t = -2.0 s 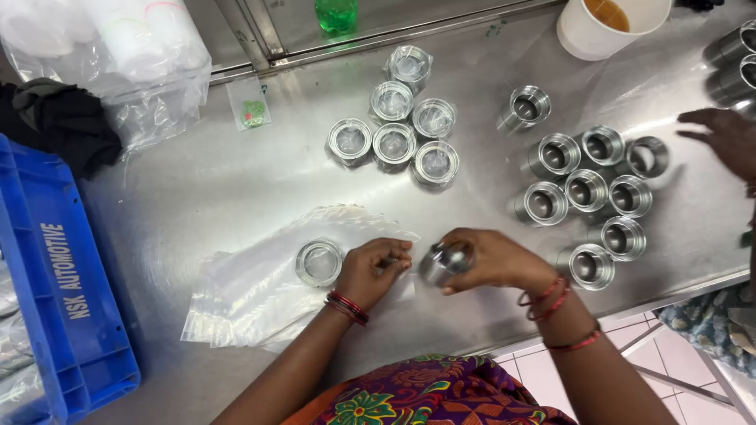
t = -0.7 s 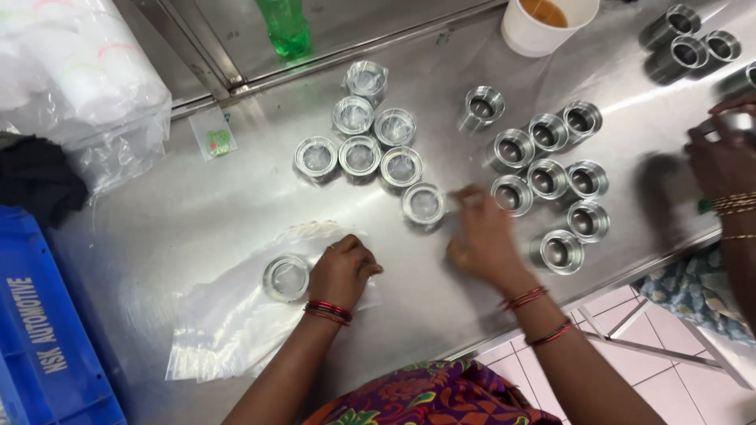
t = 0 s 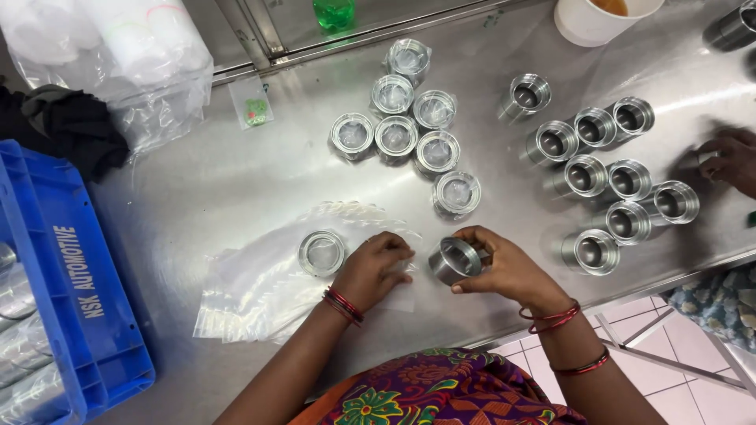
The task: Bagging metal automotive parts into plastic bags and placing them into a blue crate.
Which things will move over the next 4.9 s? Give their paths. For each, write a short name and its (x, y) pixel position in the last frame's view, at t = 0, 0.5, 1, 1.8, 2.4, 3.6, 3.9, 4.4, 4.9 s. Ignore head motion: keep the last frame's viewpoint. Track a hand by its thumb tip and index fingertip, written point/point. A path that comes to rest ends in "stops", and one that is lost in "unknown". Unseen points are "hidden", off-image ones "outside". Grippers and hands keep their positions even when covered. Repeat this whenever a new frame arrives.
metal ring part: (455, 260) (428, 263) (430, 256) (453, 231) (471, 204) stops
metal ring part: (593, 251) (593, 251) (593, 251) (593, 251) (480, 262) (445, 248) (408, 212) stops
metal ring part: (584, 176) (584, 176) (584, 176) (584, 176) (584, 176) (584, 176) (586, 176) (467, 281) (445, 274)
clear plastic bag: (399, 289) (397, 260) (441, 271) (453, 231) (471, 204) stops
clear plastic bag: hidden hidden hidden hidden hidden hidden (373, 294) (396, 303) (406, 314)
left hand: (412, 279)/(412, 256) (395, 259)/(397, 254) (410, 263)/(409, 257) (406, 247)/(404, 244) (402, 272)/(401, 266) (398, 263)/(395, 248) (389, 275)/(389, 274) (407, 283)/(409, 277) (414, 288)/(412, 284)
right hand: (455, 291)/(450, 241) (446, 276)/(444, 247) (414, 257)/(417, 237) (453, 260)/(462, 239) (470, 268)/(512, 217) (435, 252)/(449, 244) (515, 201)/(558, 165) (462, 302)/(470, 252) (392, 316)/(393, 249)

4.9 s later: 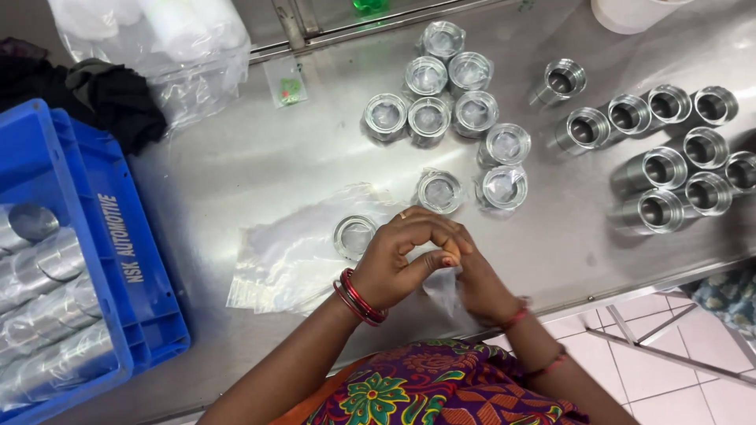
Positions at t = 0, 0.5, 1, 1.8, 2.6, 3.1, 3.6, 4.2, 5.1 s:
metal ring part: (506, 145) (506, 145) (506, 145) (518, 136) outside outside hidden hidden hidden
metal ring part: (503, 187) (503, 187) (503, 187) hidden (98, 224) outside hidden hidden hidden
metal ring part: (439, 192) (439, 192) (433, 193) hidden (102, 236) (10, 201) hidden hidden hidden
metal ring part: (476, 255) (455, 249) (504, 217) (532, 210) (87, 220) outside hidden hidden hidden
bagged metal ring: (470, 71) (470, 71) (470, 71) (470, 71) hidden hidden hidden (433, 67) (370, 123)
bagged metal ring: (386, 116) (386, 116) (386, 116) (386, 116) hidden hidden hidden (358, 112) (305, 129)
bagged metal ring: (429, 118) (429, 118) (429, 118) (429, 118) (429, 118) (429, 118) (429, 118) (429, 118) (328, 133)
bagged metal ring: (475, 112) (475, 112) (475, 112) (475, 112) hidden hidden hidden (444, 106) (355, 133)
clear plastic bag: (443, 289) (461, 259) (504, 217) (527, 212) hidden hidden hidden hidden hidden
left hand: (456, 261)/(454, 258) (444, 264)/(442, 228) (454, 242)/(439, 192) (506, 153)/(519, 130) (123, 271)/(57, 214) (21, 232)/outside (100, 209)/(83, 161) (361, 148)/(349, 82) (328, 152)/(314, 122)
right hand: (424, 294)/(428, 228) (454, 248)/(464, 226) (489, 229)/(499, 208) (515, 228)/(535, 177) (106, 278)/(72, 171) outside (63, 209)/(54, 137) (438, 132)/(468, 73) (360, 165)/(367, 117)

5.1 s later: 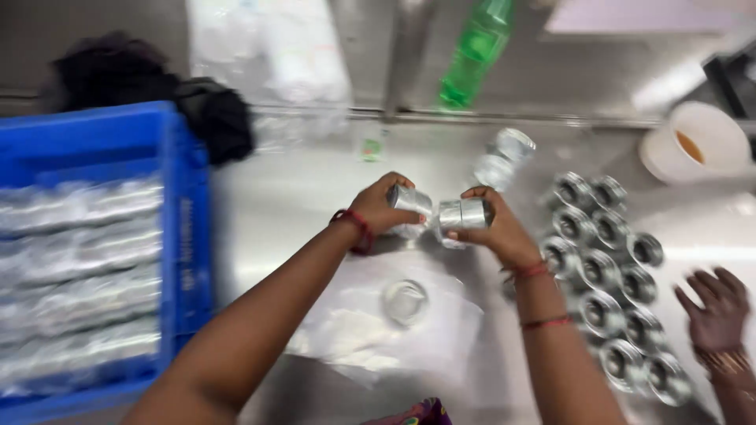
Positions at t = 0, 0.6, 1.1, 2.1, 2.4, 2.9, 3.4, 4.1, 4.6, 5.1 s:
bagged metal ring: (513, 145) hidden hidden (527, 150) (480, 151) (251, 166) (175, 159) hidden hidden hidden
bagged metal ring: (494, 171) hidden hidden (507, 153) (478, 161) (208, 185) (139, 163) hidden hidden hidden
bagged metal ring: (475, 214) (110, 147) (143, 165) hidden hidden (48, 178) hidden hidden hidden hidden
bagged metal ring: (402, 198) (21, 151) (48, 173) hidden hidden (30, 185) (30, 185) hidden hidden hidden
bagged metal ring: (418, 207) (63, 153) (80, 171) hidden hidden (58, 179) (58, 179) hidden hidden hidden
bagged metal ring: (450, 216) (88, 152) (120, 169) hidden hidden (22, 182) hidden hidden hidden hidden
bagged metal ring: (404, 301) (404, 301) (404, 301) (417, 301) (383, 227) (189, 200) (125, 169) hidden hidden hidden
metal ring part: (517, 284) (517, 284) (517, 284) (517, 284) (517, 284) (517, 284) (517, 284) (517, 284) (533, 306) (527, 325)
left hand: (418, 225)/(407, 193) (35, 133)/(31, 133) (46, 167)/(64, 165) (420, 327)/(426, 286) (398, 239)/(381, 216) (223, 233)/(204, 164) (137, 196)/(132, 139) (200, 252)/(207, 226) (476, 343)/(474, 339) (518, 345)/(517, 342)
right hand: (445, 245)/(460, 203) (81, 177)/(95, 136) (123, 167)/(160, 162) (501, 157)/(542, 136) (472, 175)/(490, 136) (209, 211)/(217, 141) (158, 166)/(174, 129) (328, 260)/(346, 216) (506, 313)/(556, 291) (531, 347)/(524, 318)

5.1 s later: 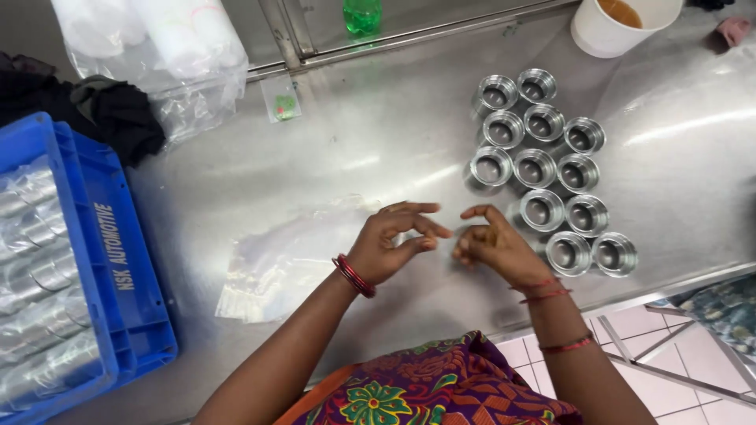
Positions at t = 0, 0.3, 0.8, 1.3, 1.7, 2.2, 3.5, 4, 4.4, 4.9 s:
metal ring part: (449, 224) (440, 238) (442, 225) (372, 149) stops
metal ring part: (489, 168) (489, 168) (489, 168) (487, 178) (421, 232) (422, 231) (411, 163) stops
metal ring part: (502, 130) (502, 130) (502, 130) (502, 130) (502, 130) (502, 130) (423, 228) (413, 226) (444, 223) (449, 181)
left hand: (434, 243)/(433, 240) (424, 236)/(426, 234) (424, 243)/(422, 228) (412, 239)/(408, 238) (421, 236)/(427, 225) (413, 247)/(411, 209) (418, 229)/(418, 227) (404, 239)/(404, 206) (404, 231)/(401, 209) (407, 228)/(402, 224)
right hand: (464, 245)/(461, 220) (418, 243)/(430, 224) (434, 236)/(448, 225) (489, 197)/(484, 147) (442, 240)/(444, 215) (423, 236)/(432, 223) (456, 232)/(447, 207) (421, 229)/(430, 220) (445, 227)/(451, 213) (494, 128)/(486, 78)

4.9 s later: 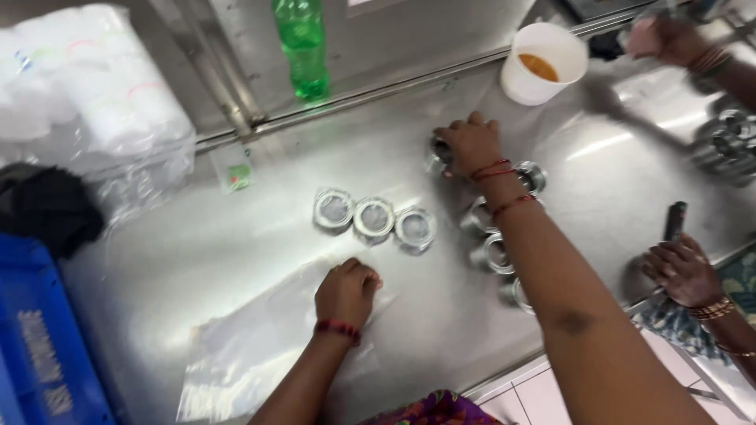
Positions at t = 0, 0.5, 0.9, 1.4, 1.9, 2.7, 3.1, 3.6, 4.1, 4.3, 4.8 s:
metal ring part: (442, 153) (411, 306) (375, 292) (423, 298) (350, 291) (386, 295) (398, 289) (436, 275) (400, 243) stops
metal ring part: (496, 254) (496, 254) (496, 254) (496, 254) (496, 254) (496, 254) (496, 254) (496, 254) (478, 276) (427, 318) (417, 299)
left hand: (382, 286)/(376, 282) (384, 298)/(384, 291) (384, 264)/(383, 260) (365, 288)/(363, 283) (342, 287)/(339, 282) (380, 287)/(380, 279) (391, 291)/(389, 275) (388, 347)/(390, 342) (405, 313)/(401, 305) (405, 311)/(403, 306) (414, 317)/(409, 308)
right hand: (450, 177)/(436, 133) (417, 306)/(420, 278) (409, 323)/(404, 266) (424, 306)/(430, 269) (366, 282)/(366, 266) (365, 288)/(363, 259) (407, 301)/(409, 275) (447, 302)/(442, 273) (466, 293)/(486, 261) (434, 318)/(434, 281) (407, 299)/(412, 285)

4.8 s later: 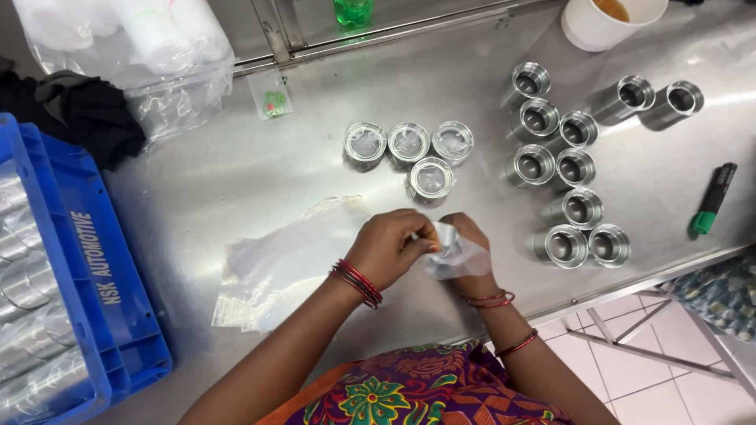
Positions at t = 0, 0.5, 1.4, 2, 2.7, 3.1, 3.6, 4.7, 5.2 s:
metal ring part: (442, 240) (442, 239) (475, 179) stops
metal ring part: (533, 165) (533, 165) (424, 261) (434, 237) (448, 241) (472, 222) (469, 199) stops
metal ring part: (563, 246) (563, 246) (563, 246) (563, 246) (563, 246) (563, 246) (538, 252) (426, 251) (510, 215)
left hand: (438, 252)/(434, 243) (424, 246)/(420, 219) (415, 250)/(413, 246) (413, 268)/(411, 214) (433, 243)/(430, 228) (404, 266)/(402, 257) (431, 268)/(429, 262) (411, 253)/(412, 242) (404, 246)/(399, 244)
right hand: (431, 240)/(437, 227) (446, 247)/(451, 228) (436, 256)/(442, 237) (433, 249)/(445, 237) (449, 245)/(444, 239) (478, 248)/(472, 223) (513, 266)/(561, 238) (436, 274)/(435, 247) (552, 251)/(599, 218)

